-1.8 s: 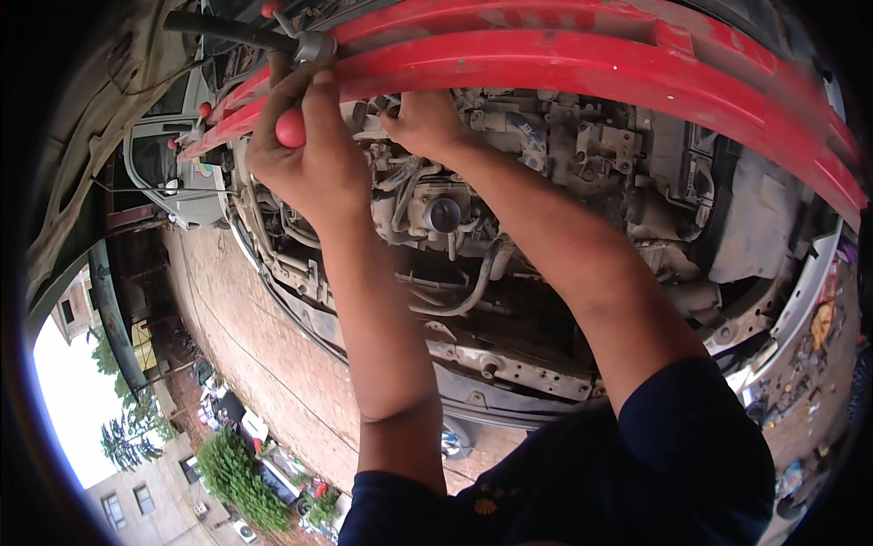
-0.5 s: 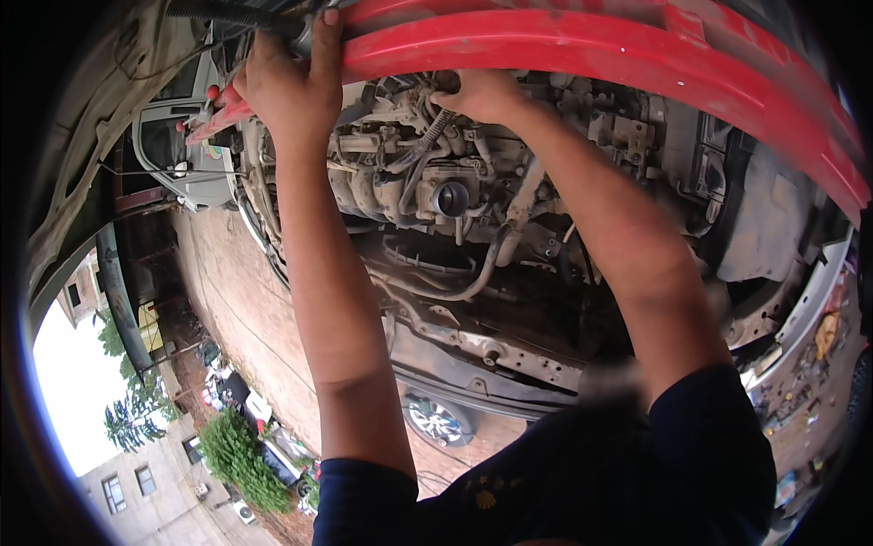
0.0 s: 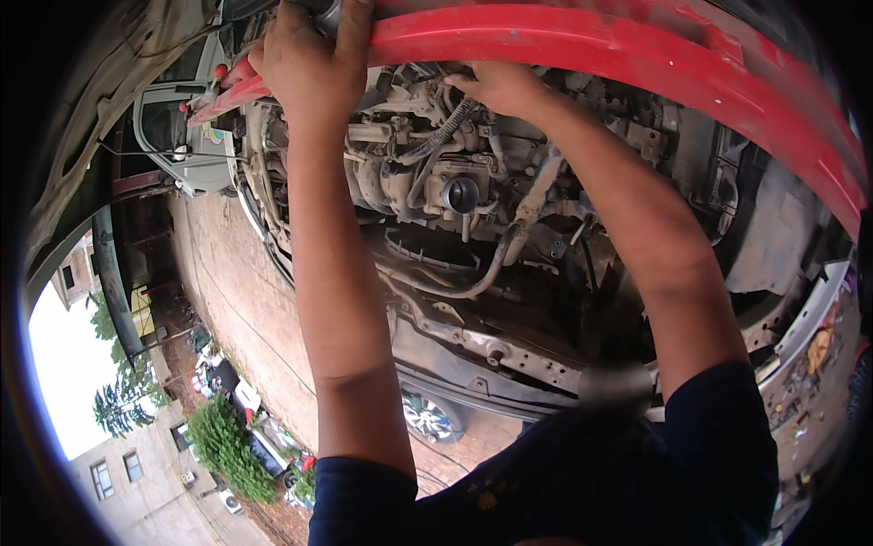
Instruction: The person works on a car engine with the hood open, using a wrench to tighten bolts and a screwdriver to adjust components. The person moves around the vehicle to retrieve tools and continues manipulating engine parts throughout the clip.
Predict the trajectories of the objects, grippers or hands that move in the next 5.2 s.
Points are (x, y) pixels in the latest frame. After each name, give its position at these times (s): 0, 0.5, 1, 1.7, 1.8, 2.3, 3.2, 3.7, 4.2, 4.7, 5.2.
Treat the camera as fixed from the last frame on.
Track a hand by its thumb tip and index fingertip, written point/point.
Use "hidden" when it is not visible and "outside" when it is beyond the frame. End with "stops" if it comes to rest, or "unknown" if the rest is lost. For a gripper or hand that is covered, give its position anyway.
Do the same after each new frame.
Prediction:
metal crank handle with red ball knobs: (325, 14) hidden hidden (343, 19) (343, 19) (343, 19) (343, 19) (343, 19) outside stops
left hand: outside outside (352, 63)/(313, 63) (409, 84)/(414, 91) (408, 84)/(413, 90) (410, 92)/(424, 109) (445, 97)/(467, 122) (478, 103)/(502, 121) (477, 104)/(499, 126) (477, 95)/(508, 115) (479, 91)/(512, 107)
right hand: (447, 83)/(449, 56) (445, 67)/(448, 39) (427, 47)/(418, 44) (527, 61)/(503, 65) (564, 95)/(541, 92) (576, 174)/(565, 166) (592, 278)/(585, 261) (298, 212)/(265, 148) outside outside (267, 102)/(286, 91)

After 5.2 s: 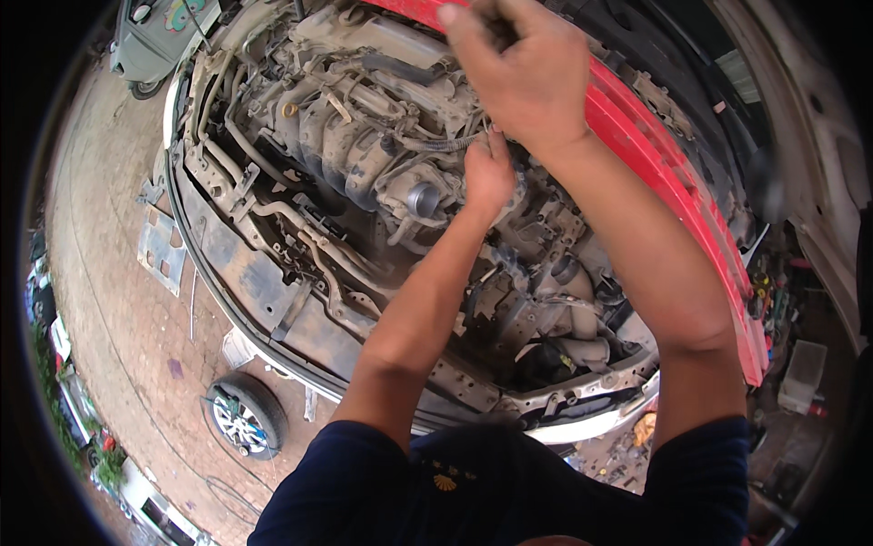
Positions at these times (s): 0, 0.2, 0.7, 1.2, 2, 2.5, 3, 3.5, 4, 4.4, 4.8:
left hand: (497, 128)/(506, 153) (499, 126)/(508, 150) (498, 124)/(507, 153) (495, 131)/(497, 157) (505, 144)/(498, 160) (507, 148)/(501, 162) (481, 130)/(486, 154) (453, 103)/(447, 122) (484, 100)/(474, 73) (480, 105)/(456, 85) (499, 100)/(467, 90)
right hand: (468, 14)/(486, 25) outside outside (599, 95)/(602, 79) (473, 88)/(495, 99) (474, 107)/(485, 109) (492, 159)/(528, 135) (595, 373)/(621, 341) (584, 376)/(608, 347) (586, 377)/(606, 352) (611, 395)/(627, 379)

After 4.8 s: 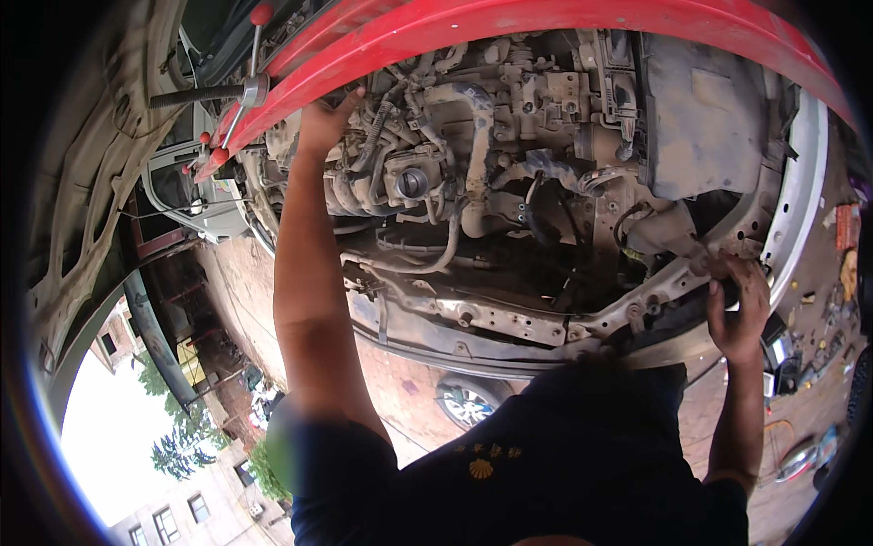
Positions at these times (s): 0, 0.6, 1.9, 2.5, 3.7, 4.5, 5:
left hand: (365, 86)/(350, 102) (369, 89)/(349, 110) (358, 90)/(355, 75) (358, 86)/(346, 75) (645, 392)/(646, 369) (737, 365)/(751, 353) (697, 383)/(710, 376)
right hand: (718, 284)/(724, 255) (621, 262)/(619, 236) (425, 81)/(426, 96) (450, 145)/(455, 159) (716, 398)/(710, 393) (679, 430)/(672, 426) (666, 439)/(659, 434)

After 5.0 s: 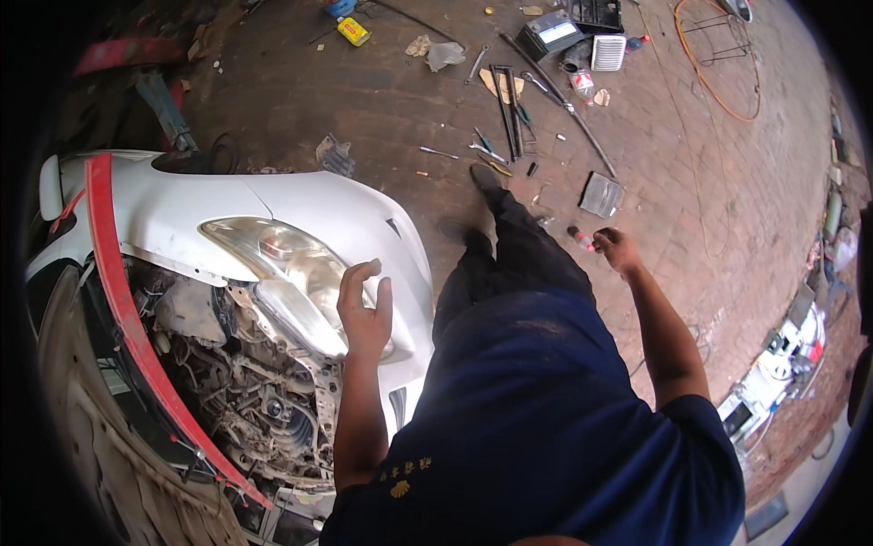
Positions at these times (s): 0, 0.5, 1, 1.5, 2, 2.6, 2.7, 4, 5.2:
left hand: (382, 281)/(375, 266) (377, 297)/(370, 279) (394, 295)/(388, 279) (389, 232)/(378, 213) (352, 139)/(345, 130) outside/(303, 5) outside outside outside
right hand: (595, 233)/(593, 238) (591, 218)/(590, 222) (597, 222)/(599, 224) (587, 181)/(587, 185) (591, 117)/(589, 124) (562, 23)/(559, 34) (560, 17)/(557, 29) outside outside

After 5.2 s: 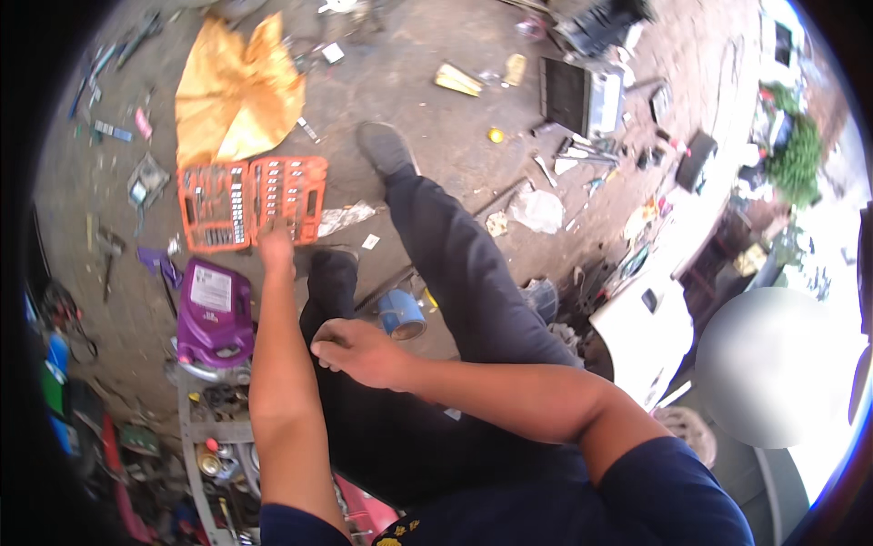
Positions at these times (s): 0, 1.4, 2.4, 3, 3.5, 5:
ratchet wrench with teal handle: (594, 186) (594, 186) (624, 187) (723, 334) (705, 379) (613, 381)
left hand: (279, 216)/(287, 221) (609, 170)/(595, 160) (639, 191)/(628, 183) (729, 285)/(726, 291) (718, 358)/(716, 363) (675, 348)/(676, 347)
right hand: (317, 348)/(320, 353) (598, 276)/(585, 276) (612, 183)/(611, 182) (717, 331)/(714, 325) (697, 379)/(703, 381) (607, 381)/(605, 380)

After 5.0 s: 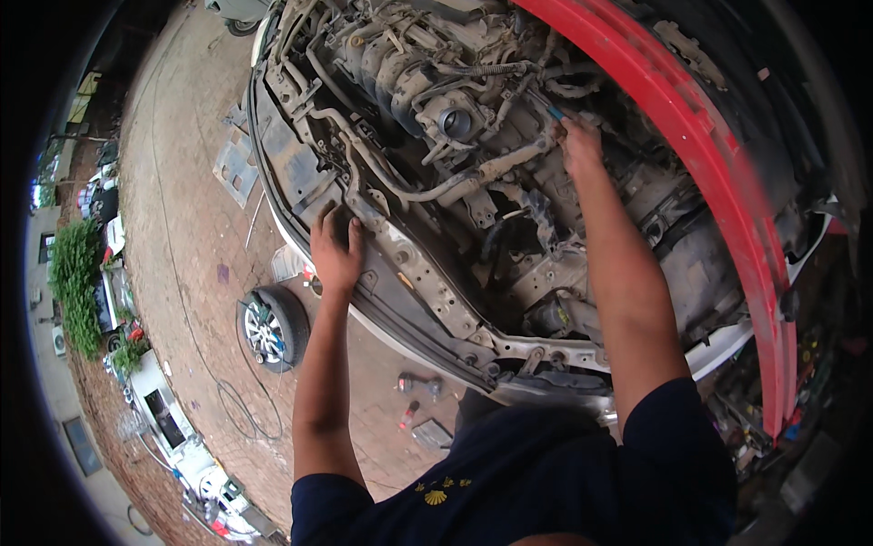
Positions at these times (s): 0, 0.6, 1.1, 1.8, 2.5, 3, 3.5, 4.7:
ratchet wrench with teal handle: (548, 109) (544, 106) (540, 104) (546, 98) (540, 100) (539, 102) (539, 103) (545, 90)
right hand: (562, 117)/(560, 111) (547, 102)/(558, 122) (537, 104)/(555, 119) (544, 97)/(552, 124) (539, 104)/(552, 124) (543, 107)/(563, 116) (544, 107)/(566, 115) (560, 90)/(578, 105)

